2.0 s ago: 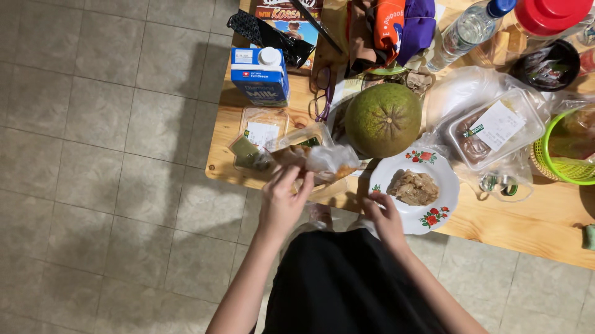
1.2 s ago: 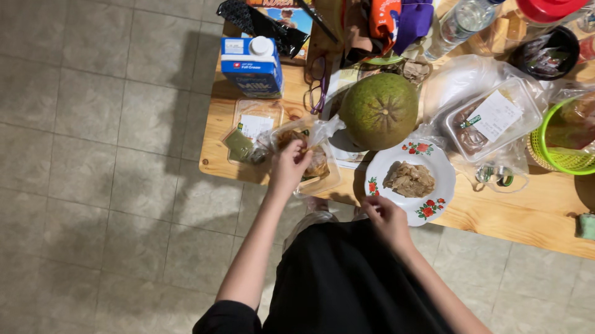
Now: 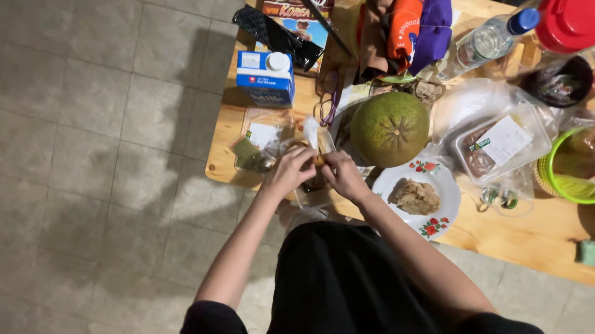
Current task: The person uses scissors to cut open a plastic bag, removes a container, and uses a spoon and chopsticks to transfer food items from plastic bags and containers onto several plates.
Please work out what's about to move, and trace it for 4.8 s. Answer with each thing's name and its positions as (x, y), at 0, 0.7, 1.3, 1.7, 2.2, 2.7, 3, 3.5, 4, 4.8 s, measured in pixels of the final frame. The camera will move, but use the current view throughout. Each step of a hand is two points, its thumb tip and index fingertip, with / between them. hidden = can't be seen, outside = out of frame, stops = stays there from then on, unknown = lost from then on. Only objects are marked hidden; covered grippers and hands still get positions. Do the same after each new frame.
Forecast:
tied clear plastic bag of brown sauce: (311, 165) (308, 166) (309, 169) (308, 172) (300, 150) stops
white plate with green patterned rim: hidden hidden hidden hidden outside outside outside outside (573, 238) (508, 246)
left hand: (312, 165)/(312, 153) (314, 167)/(311, 157) (308, 167)/(310, 159) (303, 167)/(307, 153) (423, 245)/(428, 231) (580, 213)/(566, 210) outside outside/(580, 190) (559, 258)/(545, 243) (479, 269)/(473, 253)
right hand: (325, 169)/(325, 164) (312, 177)/(320, 159) (309, 173)/(318, 164) (322, 190)/(332, 176) (587, 262)/outside outside outside outside outside outside

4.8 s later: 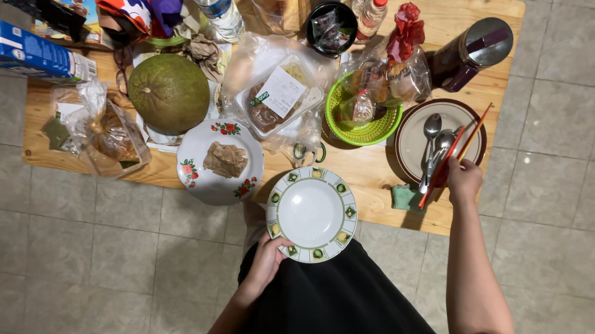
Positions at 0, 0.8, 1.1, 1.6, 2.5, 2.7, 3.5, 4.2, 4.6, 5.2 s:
white plate with green patterned rim: (311, 214) (320, 215) (317, 219) (306, 215) (310, 179) (308, 174) stops
red and yellow pair of chopsticks: (465, 148) (355, 232) (350, 231) (320, 223) (311, 195) (312, 186) (257, 205) (282, 187) (247, 208) (259, 187)
pile of sliced meat: (225, 159) (225, 159) (225, 159) (225, 159) (225, 159) (225, 159) (225, 159) (241, 158) (198, 159) (216, 153)
left hand: (287, 240)/(290, 225) (292, 238)/(297, 225) (290, 242)/(293, 229) (288, 241)/(289, 227) (293, 205)/(294, 203) (291, 223)/(287, 222) (232, 224)/(237, 223) (199, 197)/(196, 176) (194, 194)/(196, 178) (194, 198)/(199, 187)
right hand: (452, 157)/(456, 163) (372, 257)/(375, 240) (372, 261)/(376, 247) (321, 248)/(320, 238) (300, 213)/(300, 202) (295, 191)/(298, 187) (237, 211)/(235, 204) (290, 183)/(280, 186) (225, 208)/(223, 211) (264, 179)/(253, 187)

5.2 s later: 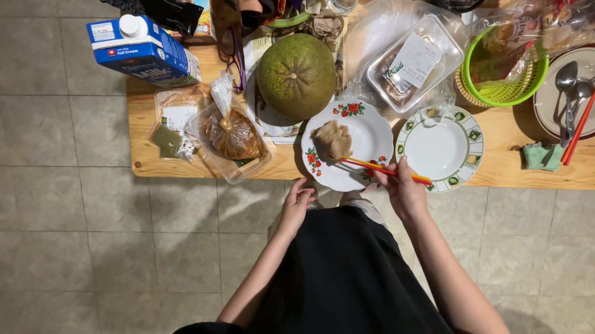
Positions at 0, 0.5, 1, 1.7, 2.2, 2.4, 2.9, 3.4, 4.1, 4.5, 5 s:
red and yellow pair of chopsticks: (383, 170) (401, 172) (396, 207) (400, 179) (424, 189) (399, 184) (397, 172) (385, 194) (405, 174) (387, 179) (393, 173)
pile of sliced meat: (333, 140) (344, 148) (359, 159) (343, 148) (348, 153) (348, 152) (344, 145) (351, 144) (346, 147) stops
left hand: (308, 192)/(307, 180) (302, 192)/(304, 187) (312, 189)/(316, 182) (305, 194)/(309, 190) (304, 197)/(308, 193) (304, 197)/(308, 194) (304, 198)/(308, 195) (308, 193)/(307, 181) (313, 190)/(307, 171) stops
right hand: (406, 158)/(392, 169) (434, 167)/(418, 175) (391, 203)/(390, 203) (426, 171)/(407, 180) (432, 184)/(422, 188) (394, 180)/(393, 181) (400, 169)/(394, 171) (373, 188)/(377, 188) (407, 178)/(405, 176) (382, 173)/(379, 174) (394, 170)/(390, 171)

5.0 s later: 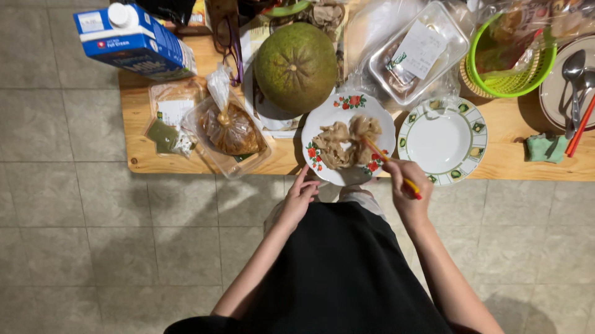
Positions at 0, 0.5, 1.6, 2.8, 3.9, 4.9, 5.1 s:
red and yellow pair of chopsticks: (391, 167) (396, 186) (397, 170) (547, 177) (429, 164) (524, 175) (515, 168)
piece of sliced meat: hidden hidden hidden (486, 144) (423, 137) stops
left hand: (312, 186)/(307, 166) (313, 185)/(308, 168) (308, 191)/(302, 174) (307, 190)/(308, 179) (353, 220)/(355, 217) (438, 106)/(443, 102) (409, 98)/(407, 94)
right hand: (392, 164)/(388, 165) (390, 183)/(395, 187) (426, 160)/(410, 168) outside (430, 168)/(427, 164) (541, 173)/(532, 173) (525, 165)/(516, 165)

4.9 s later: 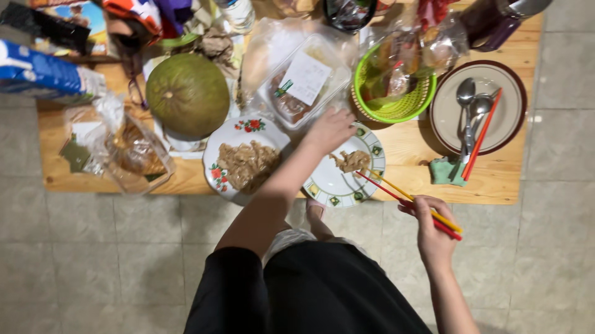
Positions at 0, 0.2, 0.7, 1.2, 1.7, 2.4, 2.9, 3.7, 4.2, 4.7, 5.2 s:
tied clear plastic bag of brown sauce: (130, 148) (130, 148) (130, 148) (130, 148) (130, 148) (146, 146) (146, 146) (139, 145) (152, 145) stops
white plate with green patterned rim: (341, 164) (341, 164) (341, 164) (341, 164) (341, 164) (341, 164) (341, 164) (341, 164) (341, 164) (341, 164) (363, 169)
red and yellow pair of chopsticks: (409, 203) (403, 195) (395, 193) (311, 165) (253, 197) (253, 195) (356, 199) (355, 171) stops
left hand: (348, 133)/(355, 129) (328, 123)/(328, 119) (309, 134)/(322, 121) (199, 236)/(194, 230) (165, 215)/(162, 209) (142, 136)/(131, 126) (140, 144)/(132, 143) (135, 149)/(119, 135) (165, 184)/(148, 177) (195, 193)/(178, 180) (343, 199)/(341, 197)
right hand: (422, 202)/(417, 201) (409, 194)/(404, 193) (404, 192)/(398, 191) (312, 165)/(311, 166) (257, 193)/(260, 193) (249, 181)/(252, 182) (379, 196)/(369, 197) (406, 163)/(407, 164) (394, 128)/(391, 121) (395, 124)/(387, 128) (382, 128)/(389, 132)

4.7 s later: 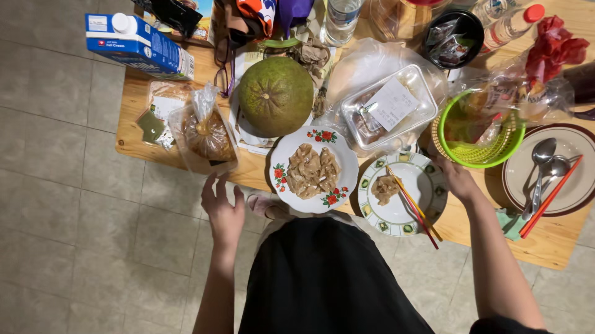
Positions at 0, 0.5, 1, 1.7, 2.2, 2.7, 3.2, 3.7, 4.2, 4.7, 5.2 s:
white plate with green patterned rim: (403, 193) (404, 198) (391, 201) (387, 184) stops
red and yellow pair of chopsticks: (414, 207) (414, 207) (414, 207) (414, 207) (414, 207) (432, 202) (396, 225) (360, 193) (371, 213) (461, 290) (424, 237)
green and black scissors: hidden (422, 157) (451, 193) (411, 271) (256, 227) stops
piece of sliced meat: hidden hidden hidden hidden hidden hidden hidden (325, 164) (330, 176) (419, 239) (383, 185)
left hand: (238, 189)/(225, 173) (373, 220)/(370, 217) (358, 218)/(357, 212) (325, 230)/(322, 229) (263, 207)/(273, 218) (259, 206)/(273, 218) stops
right hand: (444, 157)/(432, 158) (430, 158)/(434, 163) (447, 198)/(459, 199) (411, 273)/(410, 269) (429, 225)/(440, 228) (448, 219)/(456, 220) (389, 202)/(382, 203) (379, 188)/(369, 189) (408, 214)/(388, 216) (512, 328)/(479, 323) (440, 229)/(428, 230)

